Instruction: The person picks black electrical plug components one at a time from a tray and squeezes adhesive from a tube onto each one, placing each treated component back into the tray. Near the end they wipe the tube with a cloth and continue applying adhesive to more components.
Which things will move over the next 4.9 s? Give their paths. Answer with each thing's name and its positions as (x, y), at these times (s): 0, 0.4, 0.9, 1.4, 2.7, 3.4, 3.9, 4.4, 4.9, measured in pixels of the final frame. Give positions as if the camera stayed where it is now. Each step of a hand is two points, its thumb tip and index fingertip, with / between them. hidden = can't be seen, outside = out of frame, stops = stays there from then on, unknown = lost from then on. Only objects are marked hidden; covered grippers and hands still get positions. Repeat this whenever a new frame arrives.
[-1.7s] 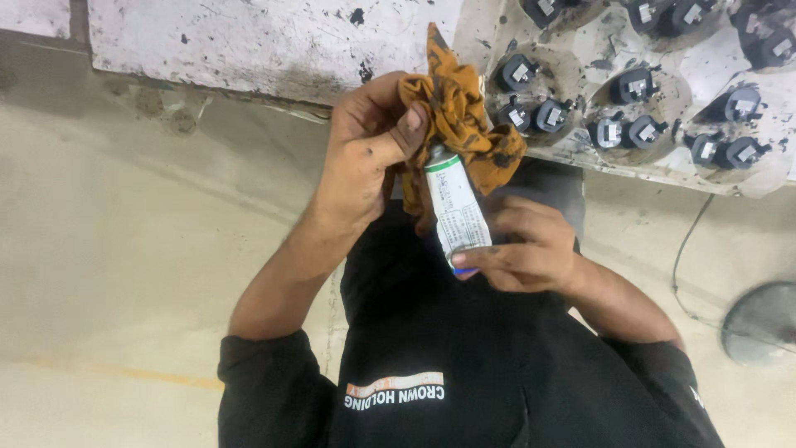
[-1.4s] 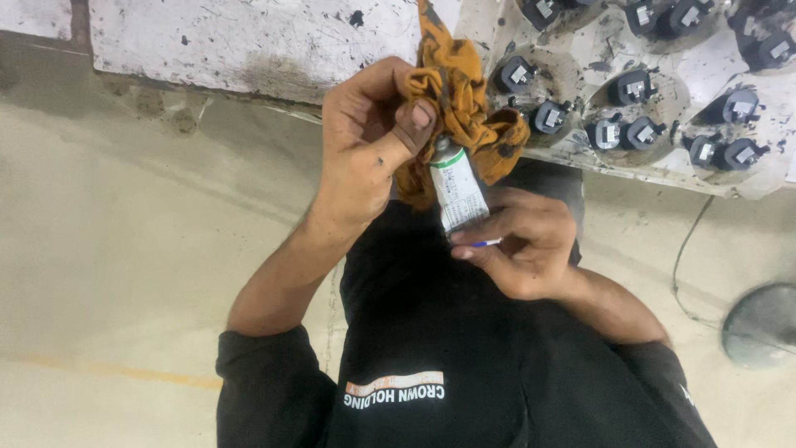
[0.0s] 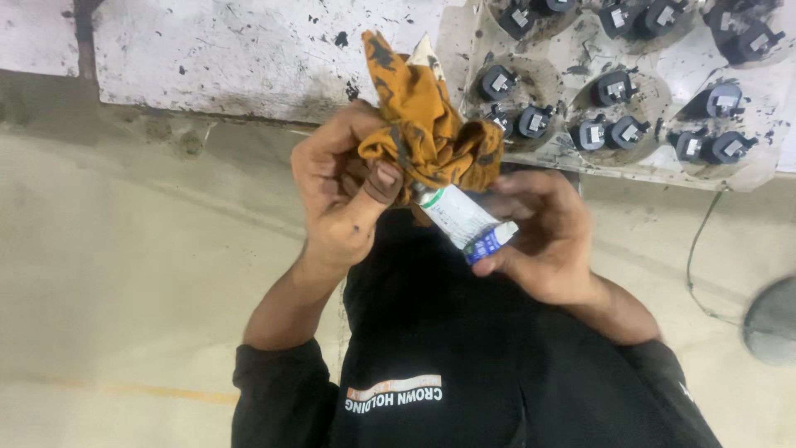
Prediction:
orange stained cloth: (425, 124) (410, 135) (396, 144) (380, 138) outside stops
white adhesive tube: (455, 215) (467, 199) (463, 183) (436, 177) (594, 158) (649, 178) (658, 177) (638, 184) (631, 183)
black plug component: hidden hidden hidden hidden hidden hidden outside (564, 127) (568, 125)
left hand: (395, 164)/(394, 160) (417, 194)/(393, 174) (416, 187)/(397, 178) (378, 172)/(359, 171) outside unknown
right hand: (480, 259)/(489, 202) (488, 214)/(479, 180) (463, 190)/(459, 176) (451, 185)/(458, 163) (616, 166)/(609, 144) (667, 191)/(663, 170) (664, 197)/(691, 182) (648, 191)/(686, 195) (643, 191)/(672, 196)

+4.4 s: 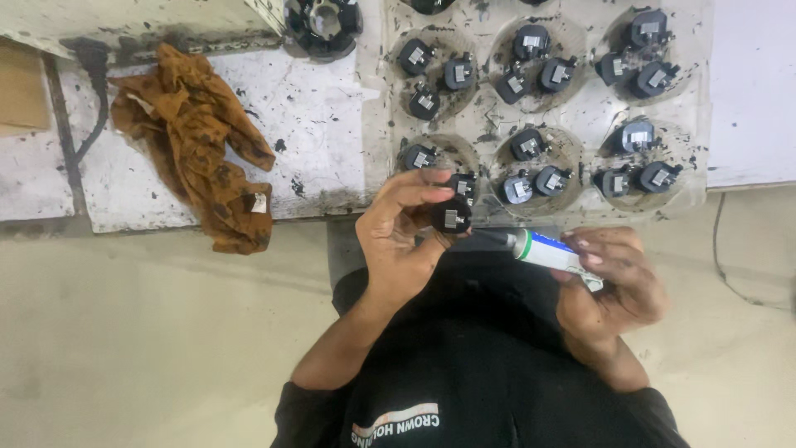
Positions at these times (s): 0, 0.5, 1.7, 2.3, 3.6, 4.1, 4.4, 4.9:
white adhesive tube: (545, 251) (537, 251) (534, 260) (541, 257) (614, 222) (632, 213) (635, 226) (569, 253)
black plug component: (451, 217) (450, 218) (456, 216) (470, 237) hidden hidden hidden hidden
black plug component: (427, 4) (427, 4) (427, 4) (427, 4) (427, 4) outside outside (441, 185)
left hand: (460, 222)/(444, 190) (458, 228)/(448, 187) (467, 238)/(456, 190) (463, 254)/(472, 213) unknown
right hand: (557, 256)/(587, 259) (552, 256)/(574, 263) (555, 267)/(572, 273) (553, 262)/(580, 272) (635, 239)/(653, 227) (646, 229)/(664, 218) (642, 244)/(667, 226) (581, 262)/(614, 263)

